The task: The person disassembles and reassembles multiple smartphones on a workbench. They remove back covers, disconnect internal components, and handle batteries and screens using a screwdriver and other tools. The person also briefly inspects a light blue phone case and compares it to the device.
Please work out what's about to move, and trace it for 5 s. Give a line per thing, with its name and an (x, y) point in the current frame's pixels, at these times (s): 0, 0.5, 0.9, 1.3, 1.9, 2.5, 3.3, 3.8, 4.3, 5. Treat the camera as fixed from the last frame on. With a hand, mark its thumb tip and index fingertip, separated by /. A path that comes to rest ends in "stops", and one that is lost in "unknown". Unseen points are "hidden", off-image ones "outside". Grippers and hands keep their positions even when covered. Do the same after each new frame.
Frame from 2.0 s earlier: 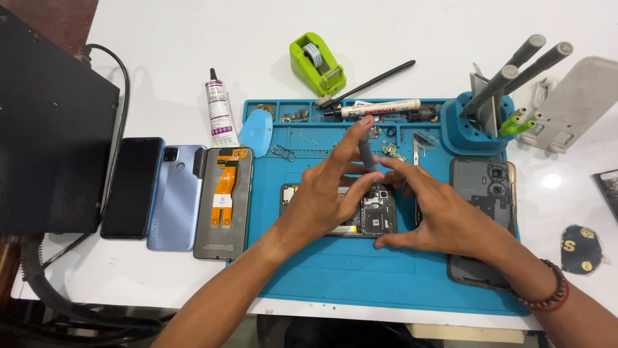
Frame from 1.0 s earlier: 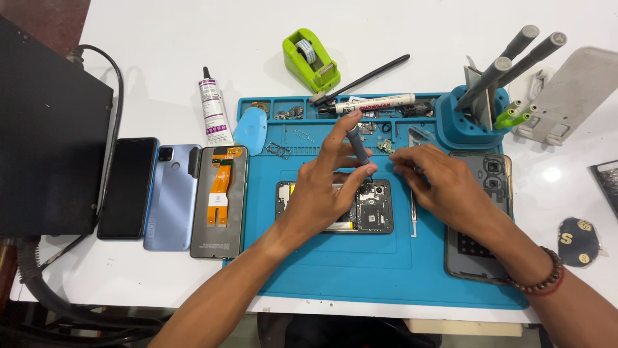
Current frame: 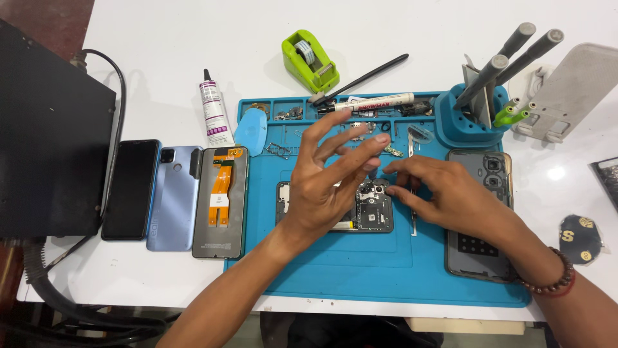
gray precision screwdriver: (373, 162) (361, 147) (365, 156) (379, 169) (379, 170) (366, 153) (394, 171) (383, 169) (382, 169) (361, 141)
left hand: (376, 162)/(385, 138) (374, 170)/(350, 108) (378, 181)/(362, 118) (379, 194)/(389, 138) (381, 174)/(391, 151) (377, 171)/(359, 120) (393, 191)/(407, 147) (382, 173)/(395, 150) (381, 169)/(394, 146) (374, 164)/(342, 104)
right hand: (391, 195)/(386, 172) (385, 196)/(384, 180) (402, 178)/(390, 158) (400, 183)/(392, 159) (395, 191)/(389, 172) (392, 198)/(389, 185) (389, 238)/(385, 175) (385, 239)/(381, 169) (384, 241)/(382, 172) (397, 190)/(394, 177)

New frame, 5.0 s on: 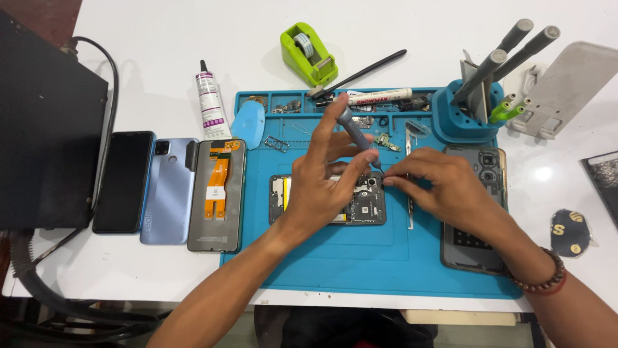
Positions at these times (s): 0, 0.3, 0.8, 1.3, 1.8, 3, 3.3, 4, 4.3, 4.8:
gray precision screwdriver: (358, 136) (365, 152) (380, 167) (386, 177) (387, 173) (346, 161) (349, 165) (337, 185) (345, 186) (348, 176)
left hand: (371, 159)/(339, 98) (375, 177)/(362, 116) (384, 188)/(393, 141) (404, 194)/(408, 148) (383, 178)/(401, 157) (354, 181)/(348, 125) (357, 185)/(358, 136) (338, 186)/(343, 163) (342, 187)/(350, 168) (349, 199)/(351, 149)
right hand: (393, 185)/(390, 173) (403, 181)/(394, 151) (399, 186)/(392, 162) (395, 203)/(395, 157) (395, 202)/(398, 169) (397, 188)/(393, 162) (396, 187)/(393, 162) (393, 189)/(389, 167) (394, 191)/(389, 170) (390, 196)/(388, 177)

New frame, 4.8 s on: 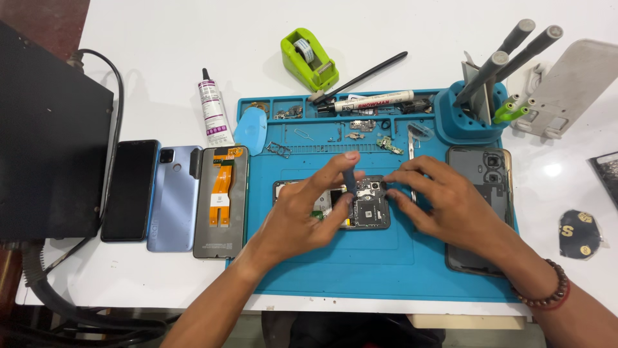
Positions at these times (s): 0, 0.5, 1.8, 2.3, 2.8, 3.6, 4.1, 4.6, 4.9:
gray precision screwdriver: (350, 181) (348, 171) (375, 225) (357, 209) (358, 208) (363, 190) (376, 199) (378, 192) (381, 199)
left hand: (351, 203)/(352, 154) (356, 193)/(328, 135) (371, 238)/(390, 213) (356, 216)/(368, 201) (358, 218)/(365, 193) (374, 212)/(353, 162) (376, 219)/(380, 174) (380, 199)/(389, 182) (379, 203)/(389, 189)
right hand: (392, 200)/(390, 180) (376, 213)/(375, 197) (389, 233)/(376, 176) (381, 238)/(374, 180) (380, 244)/(372, 209) (400, 187)/(390, 161) (395, 192)/(388, 152) (400, 201)/(385, 162) (399, 213)/(383, 183)

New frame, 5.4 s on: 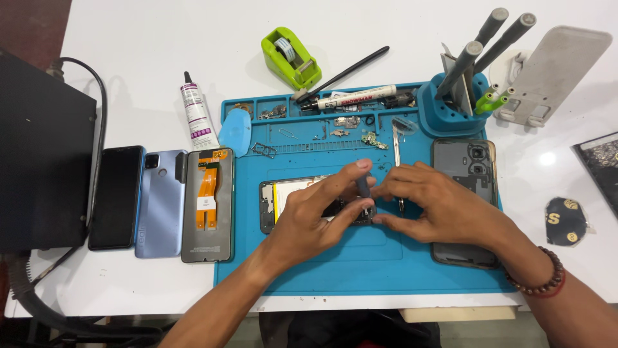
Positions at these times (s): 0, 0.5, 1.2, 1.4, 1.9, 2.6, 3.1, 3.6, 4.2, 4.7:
gray precision screwdriver: (363, 188) (352, 185) (372, 211) (375, 213) (371, 209) (368, 207) (363, 205) (345, 182) (348, 187) (330, 174)
left hand: (369, 213)/(365, 165) (362, 207)/(346, 155) (364, 228)/(381, 198) (381, 236)/(387, 202) (373, 216)/(381, 197) (364, 211)/(371, 193) (365, 208)/(374, 185) (356, 202)/(330, 152) (361, 210)/(344, 151) (348, 194)/(308, 143)
right hand: (383, 225)/(379, 202) (384, 188)/(377, 168) (383, 191)/(377, 174) (390, 210)/(388, 200) (391, 222)/(392, 211) (382, 233)/(383, 216) (380, 233)/(375, 215) (377, 217)/(378, 208) (385, 212)/(371, 197) (378, 210)/(378, 199)

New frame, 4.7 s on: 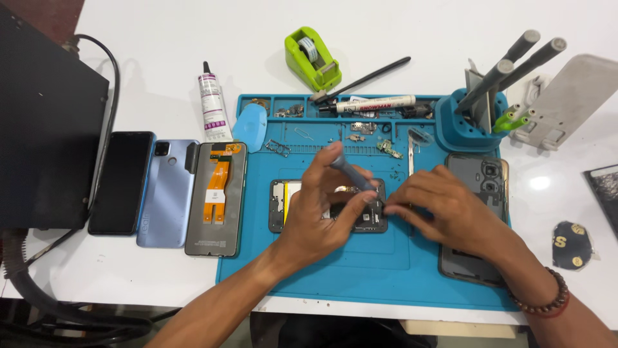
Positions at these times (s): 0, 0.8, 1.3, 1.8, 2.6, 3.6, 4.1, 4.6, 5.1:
gray precision screwdriver: (354, 176) (300, 155) (326, 172) (315, 162) (276, 134) (388, 150) (384, 156) (388, 177) (385, 162)
opened phone with exposed battery: (328, 206) (343, 211) (391, 169) (362, 200) (350, 208) (339, 213) stops
metal tweezers: (411, 166) (411, 166) (411, 166) (411, 166) (411, 166) (417, 160) (419, 172) (426, 174) (436, 144)
left hand: (369, 198)/(338, 143) (321, 174)/(321, 169) (367, 177)/(345, 187) (343, 182)/(322, 183) (285, 146)/(295, 125) (401, 175)/(396, 117) (395, 178)/(393, 125) (408, 195)/(408, 149) (386, 164)/(397, 142)
right hand: (393, 217)/(394, 206) (385, 250)/(380, 172) (396, 228)/(441, 185) (427, 180)/(430, 131) (398, 204)/(398, 184) (393, 238)/(400, 188) (418, 193)/(425, 164) (421, 189)/(430, 164) (407, 185)/(409, 172)

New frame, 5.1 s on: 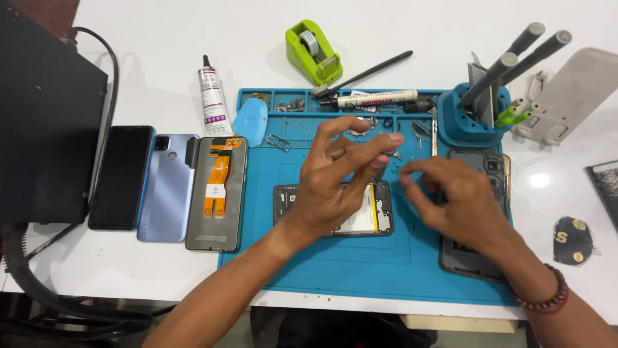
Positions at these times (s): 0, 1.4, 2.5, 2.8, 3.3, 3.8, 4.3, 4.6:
gray precision screwdriver: (383, 159) (370, 149) (396, 166) (396, 165) (368, 146) (378, 160) (391, 177) (392, 177)
left hand: (385, 162)/(395, 139) (382, 167)/(368, 118) (398, 173)/(408, 148) (401, 182)/(406, 152) (378, 166)/(361, 109) (386, 184)/(387, 128) (399, 194)/(408, 167) (391, 184)/(401, 166)
right hand: (406, 183)/(408, 171) (402, 181)/(398, 159) (399, 198)/(391, 168) (398, 200)/(393, 172) (397, 193)/(395, 183) (403, 184)/(402, 153) (398, 199)/(393, 172) (392, 214)/(382, 181)

